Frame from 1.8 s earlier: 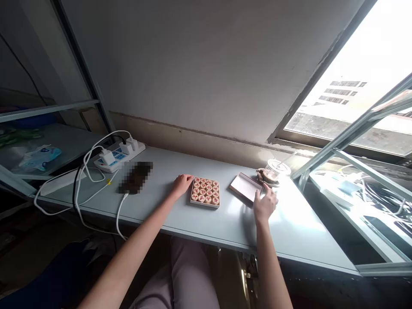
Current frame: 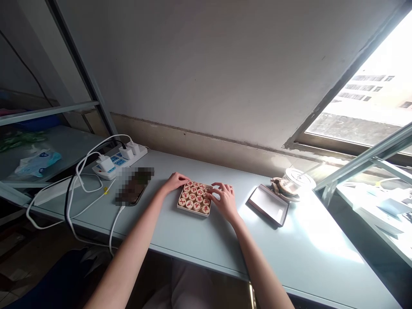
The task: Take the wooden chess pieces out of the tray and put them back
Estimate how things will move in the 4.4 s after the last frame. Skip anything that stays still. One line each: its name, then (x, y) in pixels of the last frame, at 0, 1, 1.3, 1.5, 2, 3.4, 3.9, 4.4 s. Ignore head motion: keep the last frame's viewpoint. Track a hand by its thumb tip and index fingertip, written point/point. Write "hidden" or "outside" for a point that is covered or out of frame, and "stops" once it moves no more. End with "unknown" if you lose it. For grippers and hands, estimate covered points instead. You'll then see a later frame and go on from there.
black smartphone: (135, 187) (135, 187) (135, 187) (135, 187) (132, 181) (129, 178) stops
round wooden chess piece: (208, 191) (220, 191) (225, 191) (229, 191) stops
round wooden chess piece: (206, 202) (206, 202) (217, 198) (225, 195) hidden hidden hidden hidden
round wooden chess piece: (205, 209) (205, 209) (205, 209) (205, 209) (205, 209) (225, 204) (227, 201) (226, 196)
left hand: (189, 181)/(191, 183) (190, 181)/(191, 182) (164, 179)/(161, 172) (143, 199)/(106, 190) (133, 191)/(108, 177) (187, 179)/(193, 180) stops
right hand: (208, 192)/(206, 193) (205, 200)/(205, 200) (217, 198)/(218, 196) (226, 194)/(228, 192) (230, 193)/(224, 189) (226, 205)/(230, 203) (230, 195)/(236, 201) (224, 199)/(229, 196)

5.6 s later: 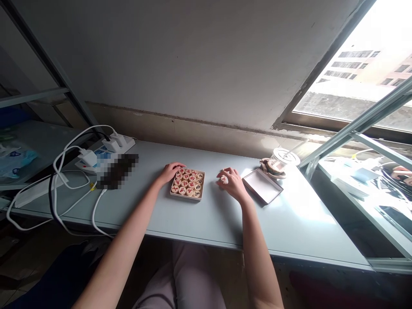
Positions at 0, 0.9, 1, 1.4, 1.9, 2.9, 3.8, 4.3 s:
round wooden chess piece: hidden (202, 171) (211, 170) hidden hidden hidden hidden hidden
round wooden chess piece: hidden hidden hidden (193, 178) (211, 174) hidden hidden hidden
round wooden chess piece: hidden hidden hidden hidden hidden (200, 177) (214, 179) hidden
round wooden chess piece: hidden hidden hidden (190, 194) (190, 194) (190, 194) (191, 194) (212, 183)
right hand: (216, 181)/(217, 178) (202, 171)/(201, 169) (211, 169)/(211, 168) (197, 181)/(190, 177) (211, 175)/(211, 173) (198, 182)/(199, 178) (194, 196)/(189, 193) (212, 185)/(212, 185)

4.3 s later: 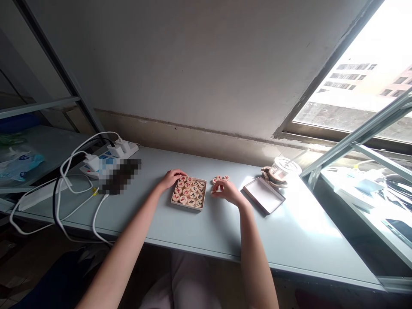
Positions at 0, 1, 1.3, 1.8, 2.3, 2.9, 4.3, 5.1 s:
square chess piece tray: (189, 193) (189, 201) stops
left hand: (182, 177)/(186, 178) (184, 180)/(189, 180) (185, 180)/(188, 180) (185, 180)/(188, 179) (184, 181)/(189, 182) (183, 181)/(188, 183) (183, 181)/(188, 183) (116, 181)/(120, 166)
right hand: (213, 192)/(213, 193) (180, 174)/(179, 174) (180, 173)/(179, 173) (181, 173)/(180, 174) (184, 174)/(182, 175) (216, 181)/(210, 172) (189, 194)/(186, 189) (212, 182)/(209, 177)

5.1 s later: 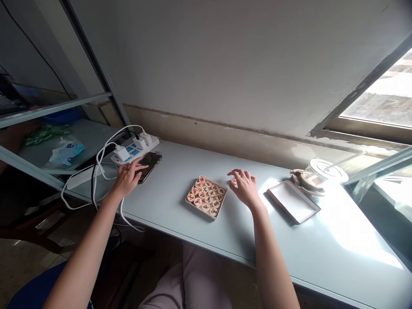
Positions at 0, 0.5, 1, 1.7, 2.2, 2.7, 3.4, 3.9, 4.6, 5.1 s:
round wooden chess piece: hidden hidden hidden (223, 184) (234, 183) hidden hidden hidden hidden hidden
round wooden chess piece: hidden hidden hidden hidden hidden hidden hidden (201, 180) (213, 178) (222, 184)
left hand: (140, 172)/(143, 158) (142, 173)/(149, 161) (172, 177)/(178, 174) (198, 176)/(204, 174) (195, 177)/(202, 174) (142, 172)/(146, 164) (148, 174)/(150, 166) (153, 181)/(157, 172) (203, 173)/(206, 173) (200, 178)/(202, 179)
right hand: (232, 181)/(228, 176) (232, 181)/(227, 177) (208, 193)/(202, 188) (222, 185)/(223, 183) (234, 187)/(231, 180) (229, 181)/(221, 178) (228, 181)/(221, 179) (210, 188)/(199, 179) (214, 179)/(210, 175) (221, 183)/(216, 177)

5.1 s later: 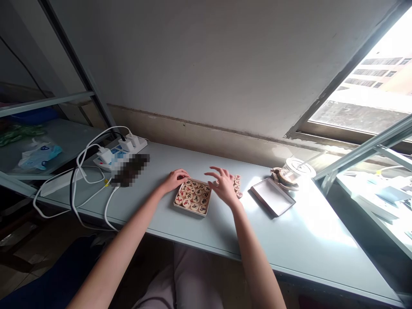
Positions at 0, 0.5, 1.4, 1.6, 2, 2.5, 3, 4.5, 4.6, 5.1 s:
round wooden chess piece: hidden hidden hidden hidden (185, 207) (186, 206) (211, 182) hidden hidden hidden
left hand: (188, 178)/(191, 180) (191, 180)/(192, 182) (134, 176)/(136, 168) (136, 178)/(137, 169) (132, 174)/(132, 165) (182, 178)/(187, 175) (189, 182)/(190, 182) (133, 175)/(136, 167) (130, 177)/(133, 168) (136, 178)/(138, 170)
right hand: (209, 183)/(203, 177) (205, 179)/(200, 174) (213, 182)/(203, 178) (212, 182)/(203, 178) (197, 192)/(191, 187) (189, 203)/(181, 197) (211, 183)/(209, 178) (192, 195)/(192, 190) stops

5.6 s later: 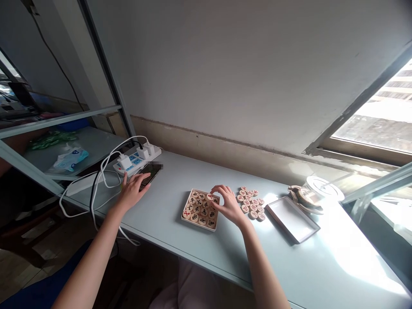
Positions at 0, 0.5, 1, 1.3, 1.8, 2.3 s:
square chess piece tray: (201, 210) (201, 210) (201, 210) (201, 210) (202, 208) (209, 205)
round wooden chess piece: (210, 197) (229, 189) (236, 199) hidden hidden hidden
round wooden chess piece: (187, 214) (187, 214) (187, 214) (187, 214) (191, 212) (232, 197)
left hand: (149, 184)/(151, 176) (162, 181)/(166, 174) (199, 182)/(201, 186) (200, 185)/(200, 186) (199, 186)/(201, 188) (197, 189)/(201, 187)
right hand: (210, 201)/(211, 195) (228, 191)/(230, 191) (236, 200)/(233, 200) (204, 213)/(198, 208) (190, 223)/(187, 217) (232, 196)/(225, 193)

